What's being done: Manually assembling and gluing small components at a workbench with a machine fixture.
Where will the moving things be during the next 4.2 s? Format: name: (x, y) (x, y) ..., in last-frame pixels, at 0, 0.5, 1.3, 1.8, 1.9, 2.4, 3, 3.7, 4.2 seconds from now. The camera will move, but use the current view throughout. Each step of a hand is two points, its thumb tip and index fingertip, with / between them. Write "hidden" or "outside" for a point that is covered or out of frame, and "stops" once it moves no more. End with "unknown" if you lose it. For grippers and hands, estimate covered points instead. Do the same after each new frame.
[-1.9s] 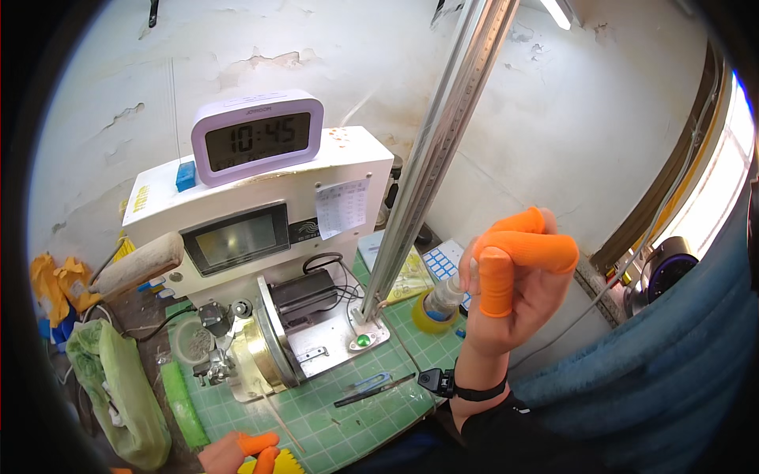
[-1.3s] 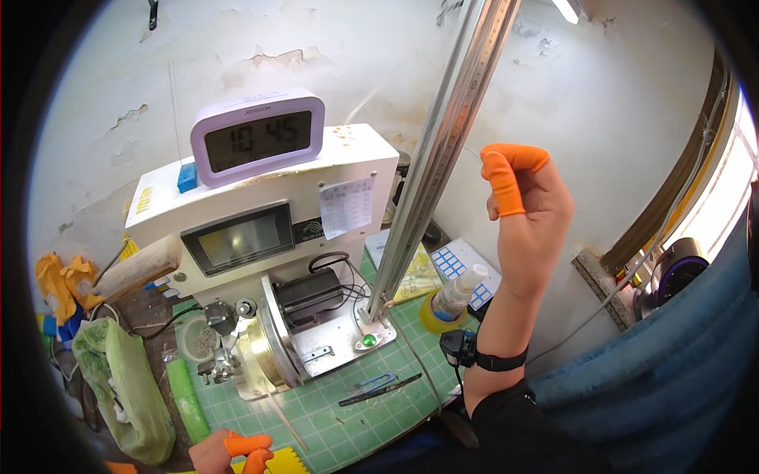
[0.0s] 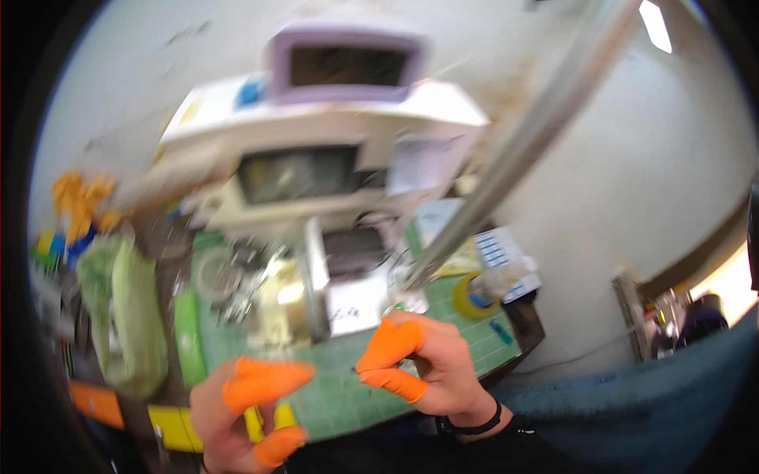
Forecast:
left hand: (320, 439)/(292, 383) (303, 389)/(300, 369) (229, 303)/(231, 278) (222, 314)/(223, 294) (207, 328)/(206, 310) (198, 323)/(201, 303) (196, 319)/(199, 302) (196, 314)/(198, 300) (209, 310)/(210, 300)
right hand: (368, 380)/(375, 366) (296, 456)/(275, 419) (339, 289)/(346, 271) (370, 285)/(371, 274) (385, 278)/(385, 268) (389, 281)/(387, 267) (390, 275)/(387, 263) (393, 272)/(390, 262) (418, 268)/(416, 258)

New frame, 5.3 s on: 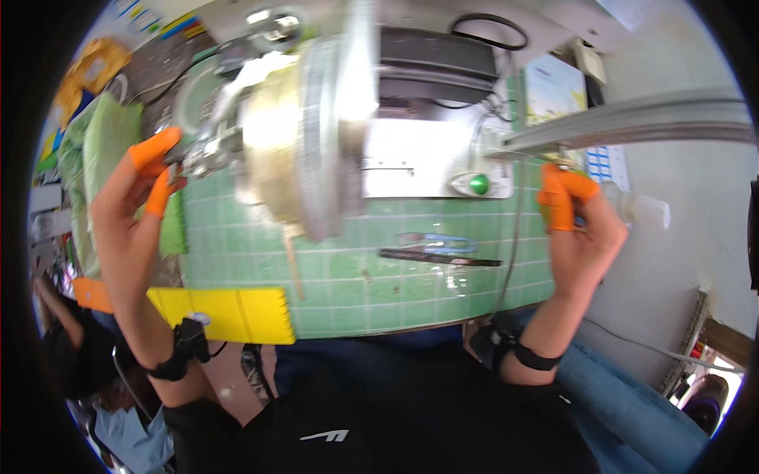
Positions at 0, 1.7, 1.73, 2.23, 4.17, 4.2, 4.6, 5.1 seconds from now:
thin wooden glue stick: (292, 258) (292, 258) (292, 258) (292, 258) (321, 237) (322, 240) (328, 253) (296, 244)
left hand: (158, 185)/(165, 138) (247, 39)/(300, 6) (222, 74)/(260, 45) (214, 248)/(204, 233) (271, 263)/(267, 260) (271, 262)/(268, 259) (269, 262)/(265, 258) (265, 260)/(262, 257)
right hand: (551, 185)/(558, 180) (274, 114)/(274, 95) (271, 110)/(272, 90) (264, 166)/(261, 147) (345, 302)/(320, 272) (346, 305)/(319, 276) (341, 309)/(318, 275) (452, 240)/(479, 188)

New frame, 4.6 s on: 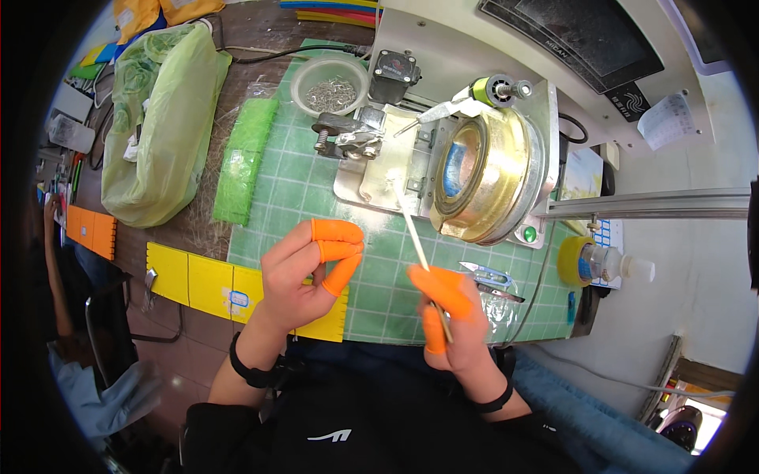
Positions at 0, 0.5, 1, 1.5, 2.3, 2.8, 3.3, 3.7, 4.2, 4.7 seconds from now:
thin wooden glue stick: (422, 256) (377, 244) stops
left hand: (351, 254)/(353, 249) (350, 252)/(354, 247) (273, 156)/(293, 139) (249, 102)/(266, 78) (259, 103)/(271, 83) (250, 97)/(264, 75) (300, 103)/(314, 91) (305, 103)/(316, 91) (275, 114)/(291, 92) (270, 110)/(285, 88)
right hand: (413, 308)/(413, 272) (498, 268)/(529, 231) (575, 275)/(573, 251) (570, 280)/(563, 261) outside/(526, 472) (487, 468)/(486, 462) (592, 462)/(601, 445) (648, 430)/(662, 418) (674, 362)/(690, 345) (633, 257)/(646, 243)

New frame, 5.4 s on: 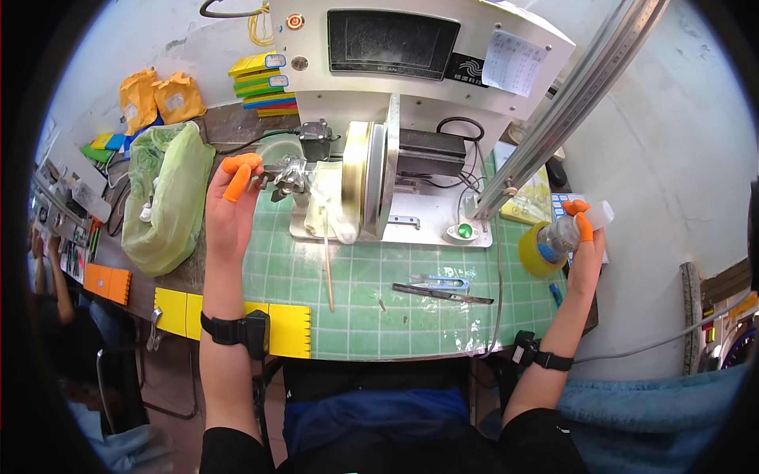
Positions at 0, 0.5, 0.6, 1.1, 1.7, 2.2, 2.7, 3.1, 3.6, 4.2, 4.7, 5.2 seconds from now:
blue thread snips: (440, 282) (440, 282) (440, 282) (440, 282) (440, 282) (440, 282) (440, 282) (440, 282) (433, 277) (279, 297) (293, 198) (299, 211)
left hand: (240, 174)/(248, 160) (239, 177)/(248, 161) (242, 174)/(252, 158) (244, 172)/(254, 159) (244, 171)/(254, 158) (246, 171)/(254, 159) (251, 170)/(259, 157) (273, 182)/(278, 170) (279, 167)/(281, 176) (294, 187)/(292, 181) (283, 187)/(287, 179) (284, 191)/(286, 184)
right hand: (583, 214)/(575, 203) (581, 215)/(573, 204) (583, 214)/(575, 204) (587, 212)/(579, 202) (587, 213)/(583, 199) (587, 213)/(583, 198) (626, 229)/(644, 211) (469, 303)/(465, 278) (446, 295)/(439, 272) (296, 308)/(293, 307) (333, 199)/(282, 224) (339, 204)/(298, 220)

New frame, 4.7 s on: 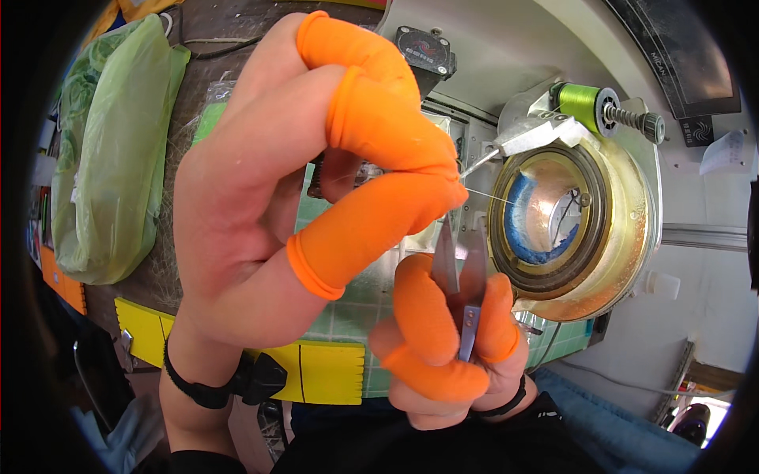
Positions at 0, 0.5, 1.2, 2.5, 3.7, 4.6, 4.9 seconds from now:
blue thread snips: (467, 308) (448, 300) (439, 363) (509, 307) (522, 312) stops
left hand: (385, 205)/(397, 183) (379, 209)/(383, 187) (360, 183)/(367, 157) (182, 170)/(205, 129) (198, 219)/(201, 181) (324, 217)/(372, 90) (331, 196)/(362, 141)
right hand: (493, 251)/(392, 319) (472, 233)/(409, 283) (478, 321)/(421, 385) (500, 318)/(508, 292) (376, 377)/(364, 359) (455, 213)/(430, 169) (438, 192)/(430, 172)

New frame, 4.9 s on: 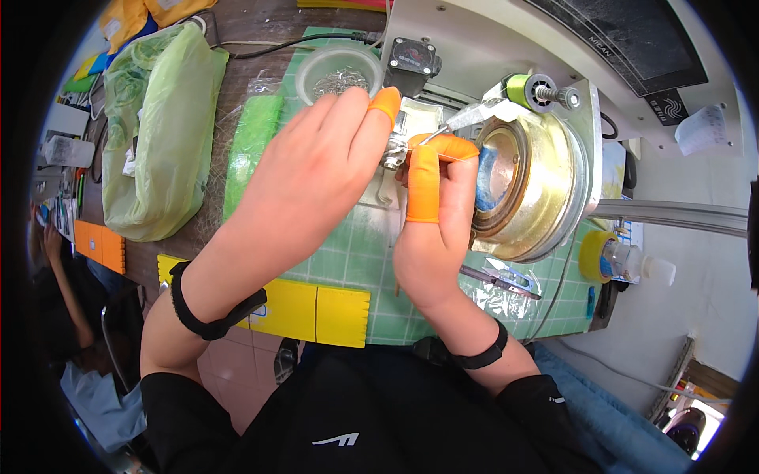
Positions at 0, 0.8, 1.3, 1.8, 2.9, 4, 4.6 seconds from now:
thin pale cord: hidden (465, 152) (464, 151) (462, 187) (418, 194) (454, 185) (445, 194)
left hand: (348, 163)/(369, 123) (364, 177)/(372, 145) (383, 169)/(387, 142) (265, 177)/(263, 152) (128, 321)/(85, 285) (378, 190)/(385, 168) (382, 190)/(384, 181)
right hand: (421, 158)/(416, 144) (420, 159)/(423, 148) (418, 167)/(419, 149) (402, 209)/(406, 184) (429, 184)/(426, 172) (409, 190)/(416, 173) (406, 225)/(378, 205)

